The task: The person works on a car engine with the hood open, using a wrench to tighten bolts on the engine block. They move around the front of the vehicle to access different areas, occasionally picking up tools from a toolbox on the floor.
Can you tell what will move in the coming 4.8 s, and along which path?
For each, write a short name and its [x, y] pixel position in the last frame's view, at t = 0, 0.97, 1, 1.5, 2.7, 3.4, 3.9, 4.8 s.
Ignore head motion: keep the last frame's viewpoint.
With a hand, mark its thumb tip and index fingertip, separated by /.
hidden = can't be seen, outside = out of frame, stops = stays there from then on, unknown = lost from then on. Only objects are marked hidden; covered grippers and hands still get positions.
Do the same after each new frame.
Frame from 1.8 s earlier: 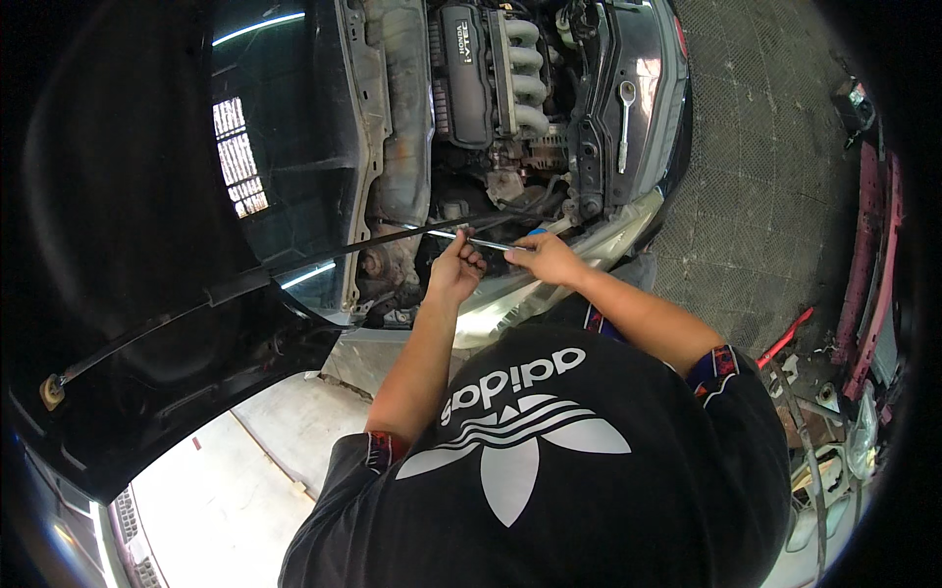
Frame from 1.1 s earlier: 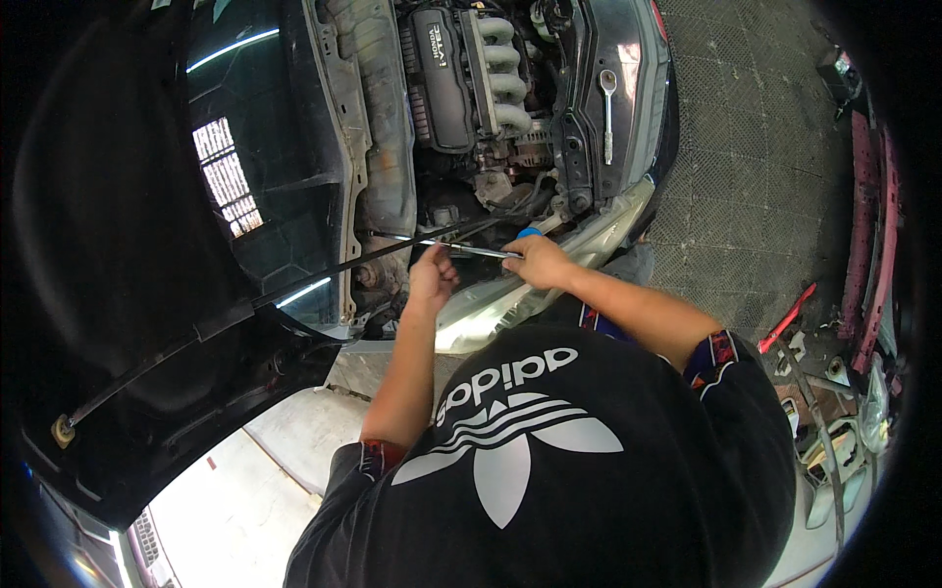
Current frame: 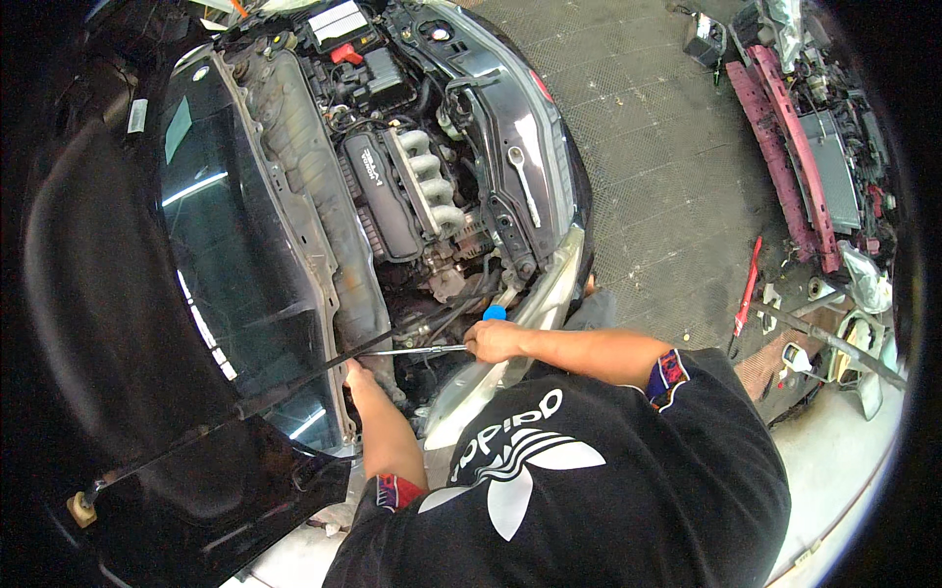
long chrome extension bar: [427, 350] [418, 337] [417, 339] [419, 335] [513, 287] [489, 132] [503, 125] [503, 125]
left hand: [345, 354]/[351, 353] [346, 353]/[352, 351] [346, 353]/[352, 351] [346, 352]/[351, 350] [379, 371]/[379, 375] [466, 453]/[484, 451] [510, 471]/[526, 474] [563, 506]/[575, 510]
right hand: [469, 349]/[468, 346] [474, 347]/[466, 335] [476, 350]/[467, 337] [461, 345]/[459, 335] [590, 307]/[592, 294] [498, 166]/[509, 160] [504, 177]/[512, 152] [450, 373]/[440, 363]

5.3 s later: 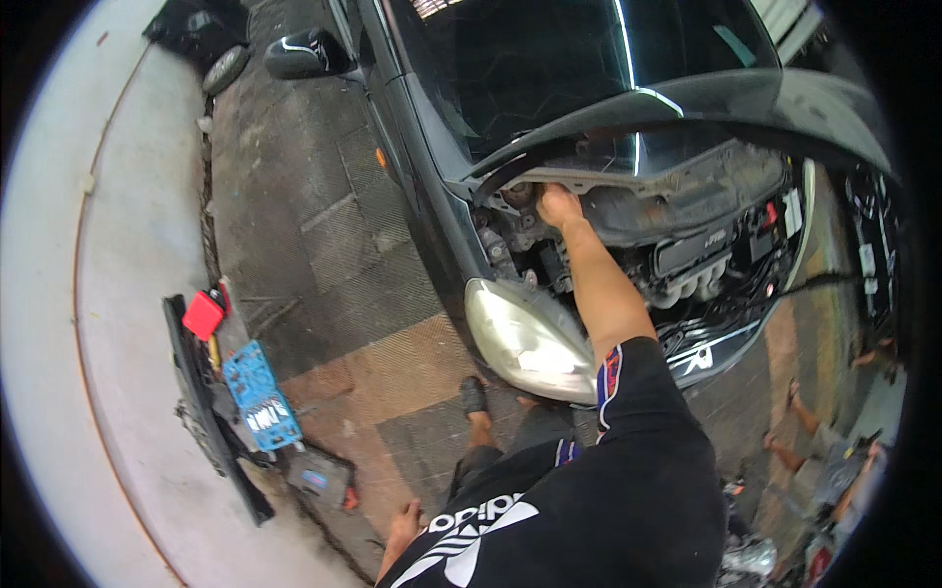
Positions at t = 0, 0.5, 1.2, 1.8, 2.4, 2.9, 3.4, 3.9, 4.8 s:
dark round ring washer: hidden hidden hidden hidden hidden [522, 194] [557, 268] [639, 470] [781, 384]
left hand: [415, 502]/[418, 507] [456, 540]/[453, 544] [432, 518]/[439, 529] [436, 521]/[446, 536] [435, 515]/[443, 525] [442, 519]/[450, 530] [429, 491]/[440, 489] [631, 462]/[619, 477] [781, 381]/[773, 386]
right hand: [541, 197]/[544, 178] [536, 182]/[543, 166] [512, 207]/[527, 183] [514, 204]/[523, 184] [511, 200]/[523, 178] [518, 196]/[534, 172] [555, 292]/[562, 275] [638, 493]/[643, 479] [799, 420]/[802, 405]

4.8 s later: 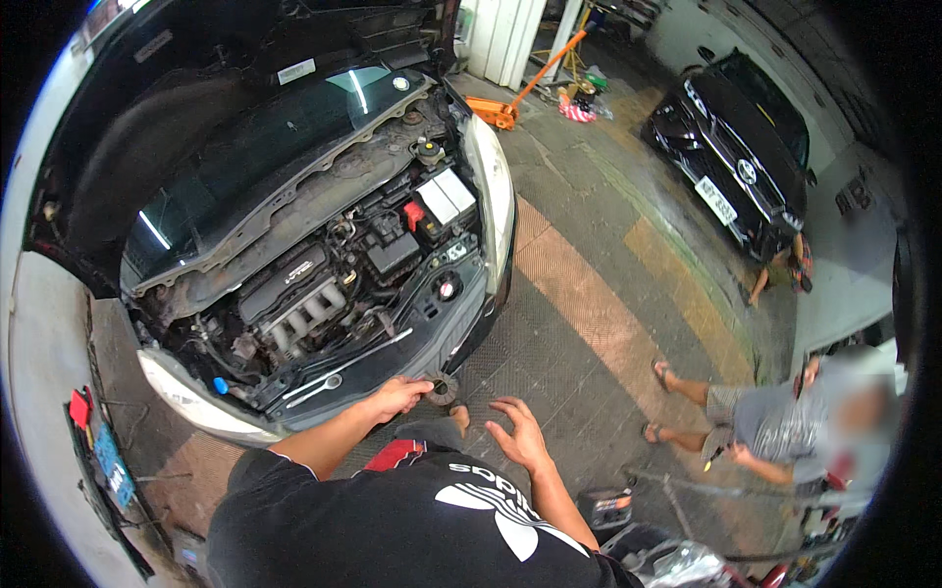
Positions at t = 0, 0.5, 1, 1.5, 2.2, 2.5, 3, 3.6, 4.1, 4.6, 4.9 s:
dark round ring washer: [440, 388] [476, 261] [459, 281] [478, 285] [485, 291] [495, 308] [486, 306] [440, 336] [396, 478] [326, 570] outside
left hand: [431, 384]/[425, 394] [472, 265]/[463, 281] [459, 283]/[467, 295] [480, 288]/[496, 298] [490, 294]/[505, 302] [498, 310]/[513, 319] [489, 308]/[504, 314] [451, 343]/[463, 351] [412, 488]/[433, 493] [335, 574]/[352, 575] outside
right hand: [489, 426]/[495, 404] [495, 201]/[495, 198] [412, 135]/[418, 121] [408, 134]/[411, 120] [406, 133]/[416, 121] [405, 134]/[412, 122] [405, 135]/[411, 125] [443, 239]/[438, 231] [439, 388]/[428, 381] [370, 441]/[365, 429] [257, 486]/[253, 475]

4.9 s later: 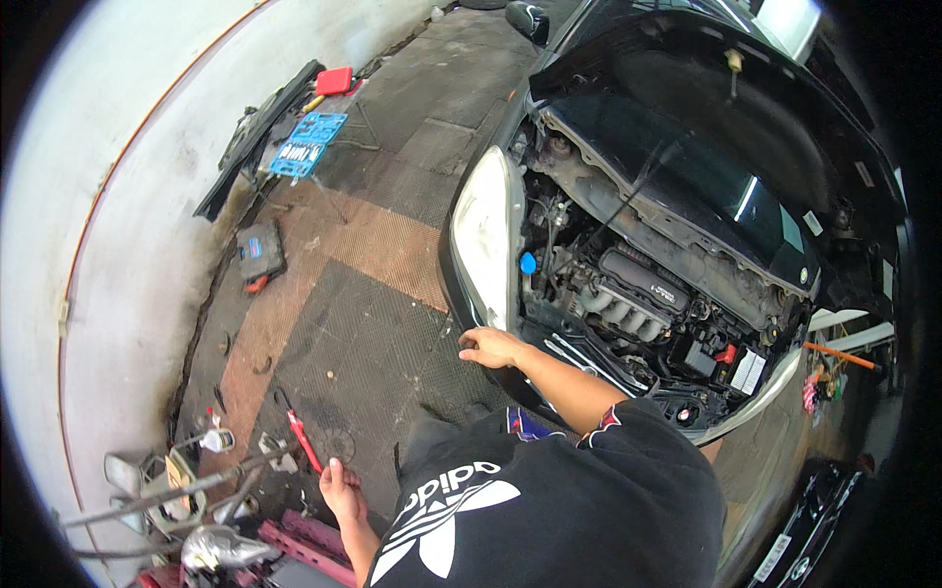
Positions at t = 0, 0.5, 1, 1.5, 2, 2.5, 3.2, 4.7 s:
dark round ring washer: [337, 445] [298, 261] [314, 185] [327, 154] [326, 162] [316, 173] [310, 180] [305, 155]
left hand: [333, 459]/[342, 476] [290, 278]/[289, 295] [297, 196]/[290, 209] [310, 164]/[304, 178] [310, 170]/[303, 183] [301, 180]/[291, 191] [294, 186]/[286, 199] [301, 171]/[300, 187]
right hand: [462, 356]/[464, 342] [526, 215]/[532, 219] [550, 158]/[573, 159] [550, 154]/[574, 161] [551, 153]/[580, 160] [551, 150]/[581, 155] [551, 153]/[577, 160] [508, 176]/[517, 178]

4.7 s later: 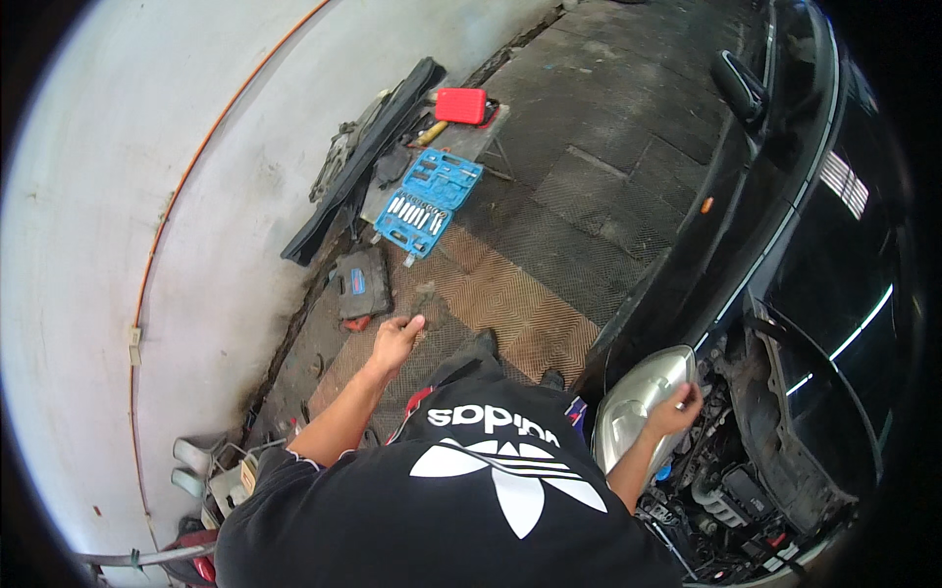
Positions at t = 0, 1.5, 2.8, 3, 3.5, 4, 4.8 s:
dark round ring washer: [428, 309] hidden [374, 191] [374, 191] hidden hidden hidden
left hand: [422, 317]/[420, 333] [391, 147]/[406, 148] [431, 154]/[432, 155] [484, 248]/[492, 253] [480, 338]/[487, 327] [469, 338]/[471, 329] [588, 543]/[594, 532]
right hand: [687, 384]/[694, 383] [560, 343]/[567, 350] [529, 428]/[532, 434] [519, 372]/[545, 372] [476, 522]/[478, 524] [410, 509]/[406, 501] [444, 551]/[440, 546]

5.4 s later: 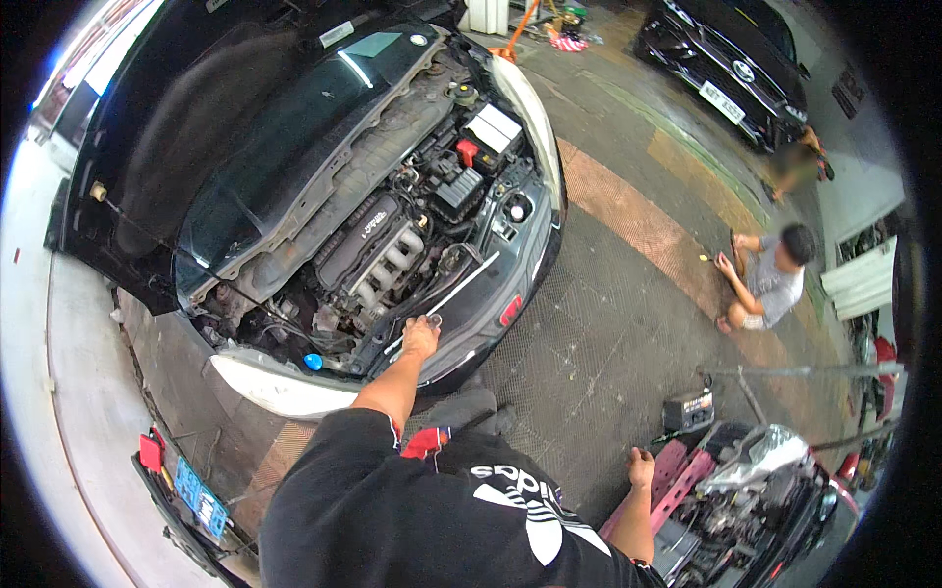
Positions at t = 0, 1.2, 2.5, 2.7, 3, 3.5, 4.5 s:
long chrome extension bar: [449, 295] [541, 255] [641, 167] [551, 239] [499, 287] [373, 256] [373, 253]
short chrome socket piece: hidden [510, 281] [382, 284] [453, 279] [458, 321] [376, 256] [390, 323]
left hand: [436, 330]/[426, 319] [535, 273]/[514, 267] [407, 286]/[395, 290] [460, 283]/[454, 286] [494, 303]/[491, 302] [372, 264]/[374, 261] [395, 313]/[395, 323]
right hand: [631, 449]/[630, 450] [556, 256]/[562, 246] [653, 171]/[655, 169] [580, 234]/[585, 229] [510, 289]/[517, 277] [588, 279]/[600, 278] [592, 234]/[595, 247]

